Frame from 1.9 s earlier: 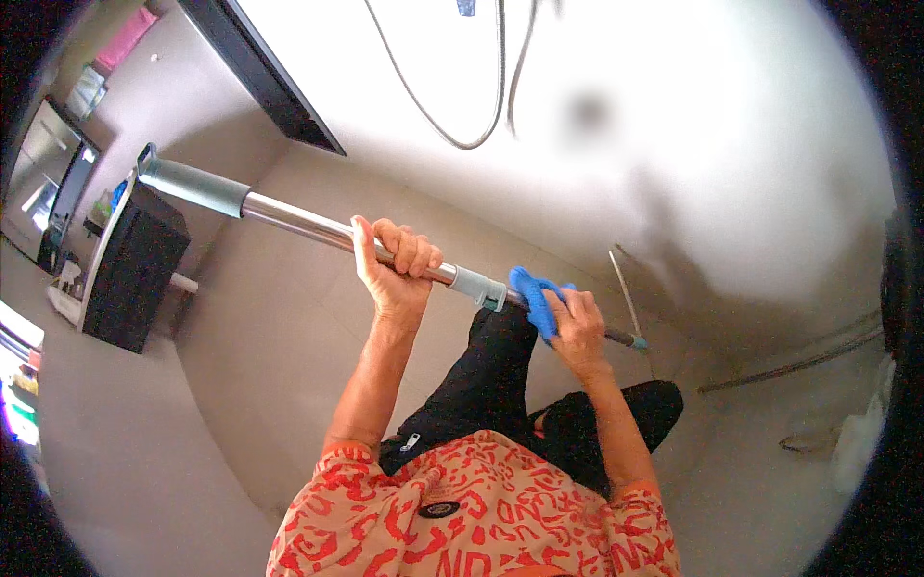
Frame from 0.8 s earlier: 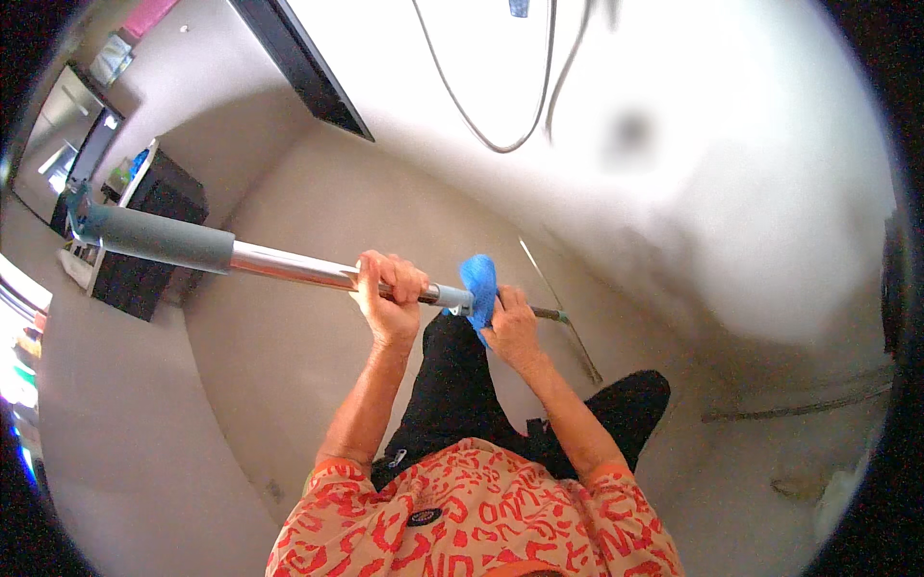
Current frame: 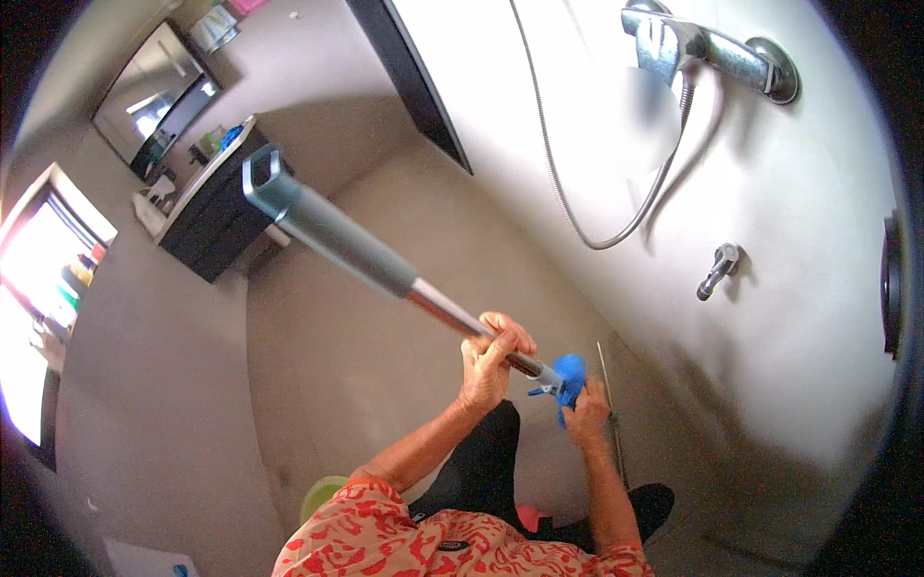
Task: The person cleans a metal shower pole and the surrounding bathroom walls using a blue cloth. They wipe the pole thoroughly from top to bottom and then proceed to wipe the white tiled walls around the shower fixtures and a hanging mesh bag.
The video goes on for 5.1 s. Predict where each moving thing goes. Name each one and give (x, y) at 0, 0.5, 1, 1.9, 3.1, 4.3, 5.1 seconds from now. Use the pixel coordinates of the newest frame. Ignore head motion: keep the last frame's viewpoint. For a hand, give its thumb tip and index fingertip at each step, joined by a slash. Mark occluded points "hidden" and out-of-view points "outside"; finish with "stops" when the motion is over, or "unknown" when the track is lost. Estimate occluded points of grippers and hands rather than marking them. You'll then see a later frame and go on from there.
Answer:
long-handled squeegee with teal grip: (546, 376) (446, 435) (374, 383) hidden (511, 393) (487, 371) (492, 387)
blue cloth: (569, 384) (533, 388) (402, 368) (278, 331) (542, 386) (567, 376) (526, 380)
left hand: (513, 327)/(510, 333) (277, 342)/(319, 295) (280, 369)/(313, 292) (344, 386)/(345, 319) (442, 366)/(457, 373) (440, 347)/(459, 372) (428, 375)/(451, 396)
right hand: (563, 408)/(577, 390) (510, 397)/(524, 365) (365, 379)/(370, 345) (277, 384)/(269, 360) (536, 390)/(547, 377) (565, 367)/(581, 368) (519, 368)/(531, 367)

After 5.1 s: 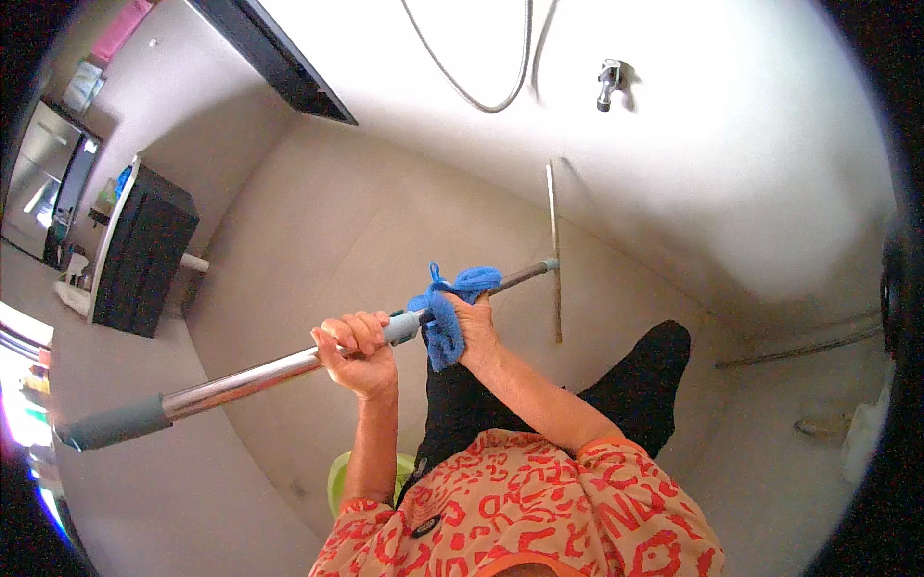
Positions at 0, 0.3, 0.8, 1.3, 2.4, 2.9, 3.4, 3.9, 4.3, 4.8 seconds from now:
long-handled squeegee with teal grip: (401, 326) (409, 333) (388, 317) (369, 327) (324, 329) (351, 335) (309, 317) (257, 309) (246, 318) (253, 329)
blue cloth: (449, 307) (463, 310) (509, 287) (417, 290) (523, 277) (424, 313) (509, 294) (486, 299) (584, 237) (572, 238)
left hand: (310, 334)/(349, 350) (319, 341)/(358, 357) (333, 323)/(357, 309) (320, 308)/(359, 322) (261, 326)/(313, 335) (287, 330)/(338, 337) (259, 318)/(291, 299) (361, 279)/(394, 303) (337, 285)/(373, 309) (345, 306)/(383, 332)
right hand: (434, 296)/(451, 290) (461, 285)/(474, 282) (513, 267)/(518, 267) (407, 312)/(414, 288) (521, 291)/(520, 272) (419, 323)/(406, 306) (510, 296)/(504, 278) (494, 300)/(484, 282) (572, 240)/(577, 238) (565, 237)/(577, 221)

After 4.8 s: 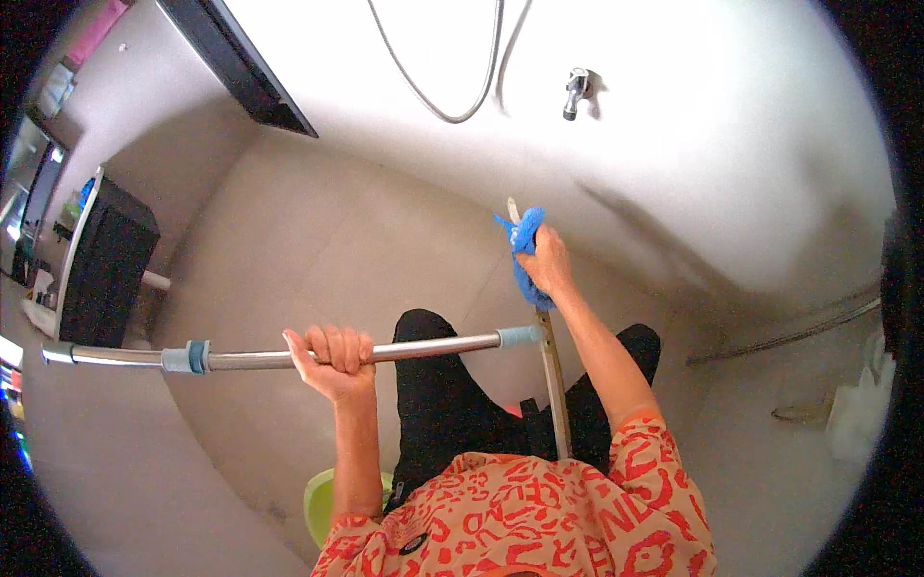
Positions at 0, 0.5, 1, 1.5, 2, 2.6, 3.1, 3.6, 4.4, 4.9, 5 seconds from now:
long-handled squeegee with teal grip: (188, 359) (182, 353) (188, 353) (189, 363) (198, 386) (206, 416) (203, 396) (225, 358) (233, 531) (360, 461) (386, 444)
blue cloth: (528, 254) (533, 264) (541, 278) (557, 326) (525, 329) (535, 375) (447, 343) (457, 344) (445, 518) hidden hidden
left hand: (282, 335)/(323, 362) (280, 337)/(321, 366) (280, 335)/(319, 366) (275, 334)/(315, 363) (274, 333)/(314, 357) (268, 342)/(309, 362) (320, 331)/(361, 353) (330, 355)/(338, 334) (265, 566)/(270, 544) (434, 411)/(405, 399) (464, 398)/(428, 373)
right hand: (521, 253)/(533, 236) (517, 253)/(527, 255) (520, 257)/(528, 267) (542, 311)/(554, 313) (537, 352)/(532, 316) (550, 391)/(541, 380) (479, 357)/(458, 329) (472, 354)/(462, 329) (448, 523)/(464, 502) unknown

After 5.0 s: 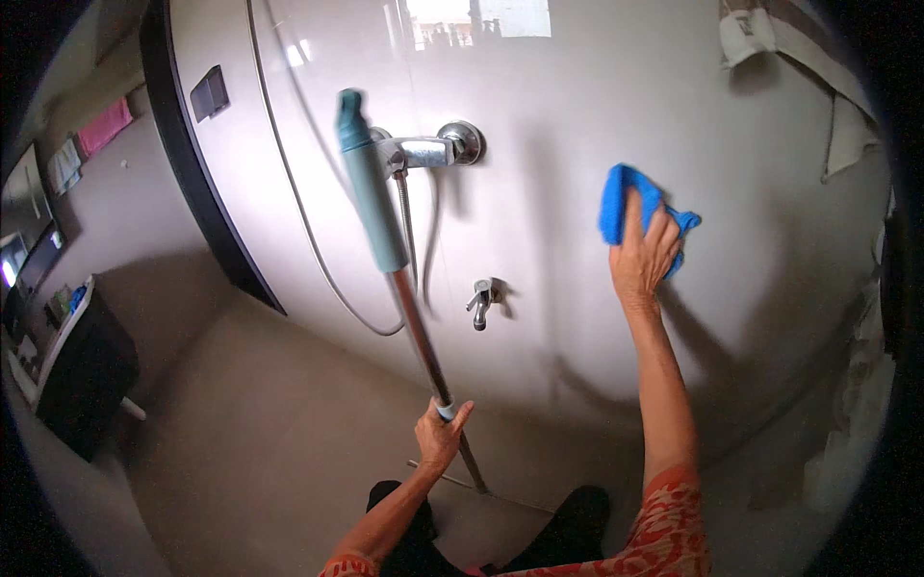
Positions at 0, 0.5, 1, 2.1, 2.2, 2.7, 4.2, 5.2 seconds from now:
long-handled squeegee with teal grip: (446, 411) (485, 369) (473, 365) (492, 364) stops
blue cloth: (635, 209) (592, 268) (659, 245) (770, 395) (762, 403) (604, 427) (364, 455) (438, 473)
plain metal rod: (837, 332) (837, 332) (837, 332) (829, 330) (825, 337) (582, 411) (440, 482) (499, 480)
left hand: (471, 404)/(451, 408) (504, 366)/(482, 375) (486, 366)/(464, 368) (525, 442)/(525, 439) (520, 442)/(520, 440) (456, 442)/(445, 401) (330, 449)/(351, 420) (353, 455)/(368, 451)
right hand: (629, 226)/(633, 190) (580, 293)/(574, 270) (643, 258)/(646, 228) (768, 388)/(772, 390) (757, 397)/(762, 397) (597, 440)/(616, 416) (348, 473)/(348, 444) (420, 496)/(431, 460)

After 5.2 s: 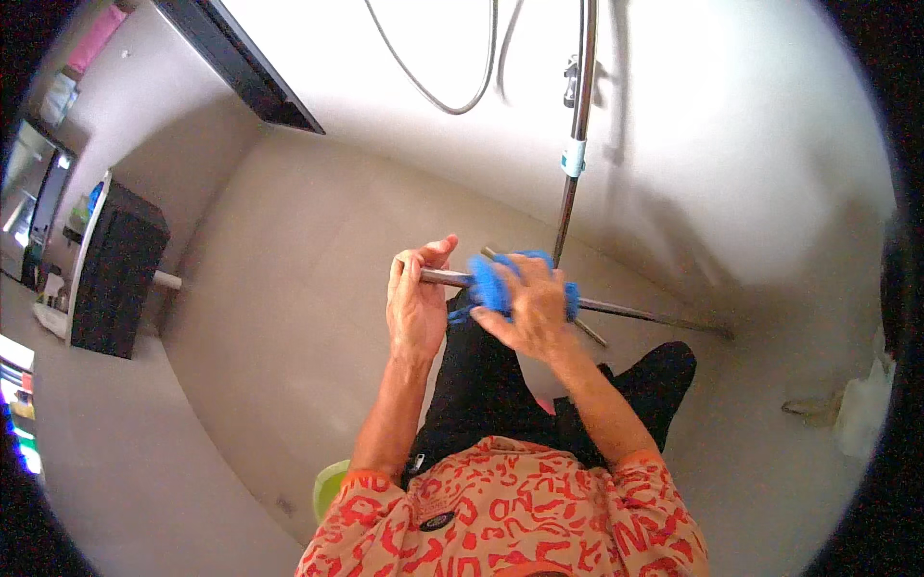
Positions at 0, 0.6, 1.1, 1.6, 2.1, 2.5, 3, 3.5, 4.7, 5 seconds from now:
blue cloth: (505, 284) (518, 294) (609, 323) (490, 298) (578, 314) (614, 308) (547, 295) (602, 318) (601, 296) (527, 294)
plain metal rod: (599, 307) (604, 309) (580, 316) (584, 319) (586, 315) (586, 306) (579, 304) (531, 310) (480, 298) (471, 302)
left hand: (407, 260)/(427, 253) (394, 257)/(407, 268) (374, 262)/(398, 300) (357, 257)/(382, 304) (357, 248)/(378, 293) (355, 244)/(377, 287) (324, 243)/(345, 285) (251, 234)/(270, 254) (322, 264)/(349, 301) (322, 268)/(353, 308)
right hand: (481, 313)/(498, 267) (504, 308)/(508, 277) (594, 325)/(603, 304) (453, 306)/(443, 280) (568, 308)/(569, 292) (594, 294)/(607, 284) (516, 296)/(520, 281) (577, 319)/(578, 307) (567, 297)/(568, 288) (482, 293)/(482, 284)

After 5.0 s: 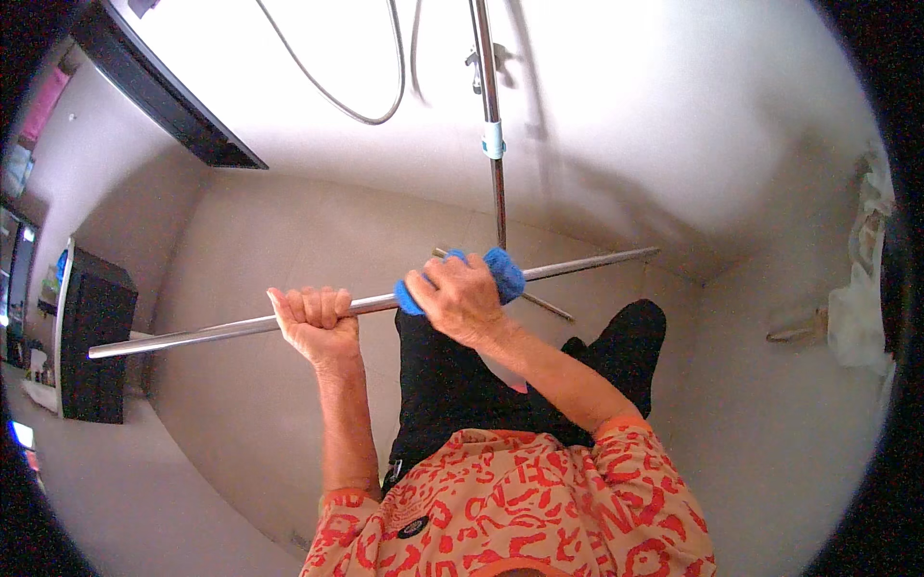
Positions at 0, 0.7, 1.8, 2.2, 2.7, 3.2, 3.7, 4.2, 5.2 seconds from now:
blue cloth: (465, 280) (585, 272) (579, 273) (641, 271) (544, 285) (545, 295) (554, 276) (585, 271) (622, 187)
plain metal rod: (411, 297) (416, 295) (398, 293) (352, 295) (359, 300) (351, 297) (388, 281) (446, 321) (474, 313)
left hand: (268, 291)/(302, 324) (236, 289)/(262, 315) (316, 277)/(338, 300) (307, 278)/(331, 302) (325, 274)/(351, 303) (330, 270)/(356, 302) (383, 264)/(405, 278) (425, 338)/(399, 337) (440, 347)/(422, 354)
right hand: (421, 288)/(419, 279) (550, 278)/(554, 269) (546, 275)/(545, 267) (612, 268)/(613, 252) (511, 304)/(504, 276) (513, 309)/(507, 281) (520, 286)/(518, 266) (548, 285)/(554, 270) (637, 163)/(650, 158)

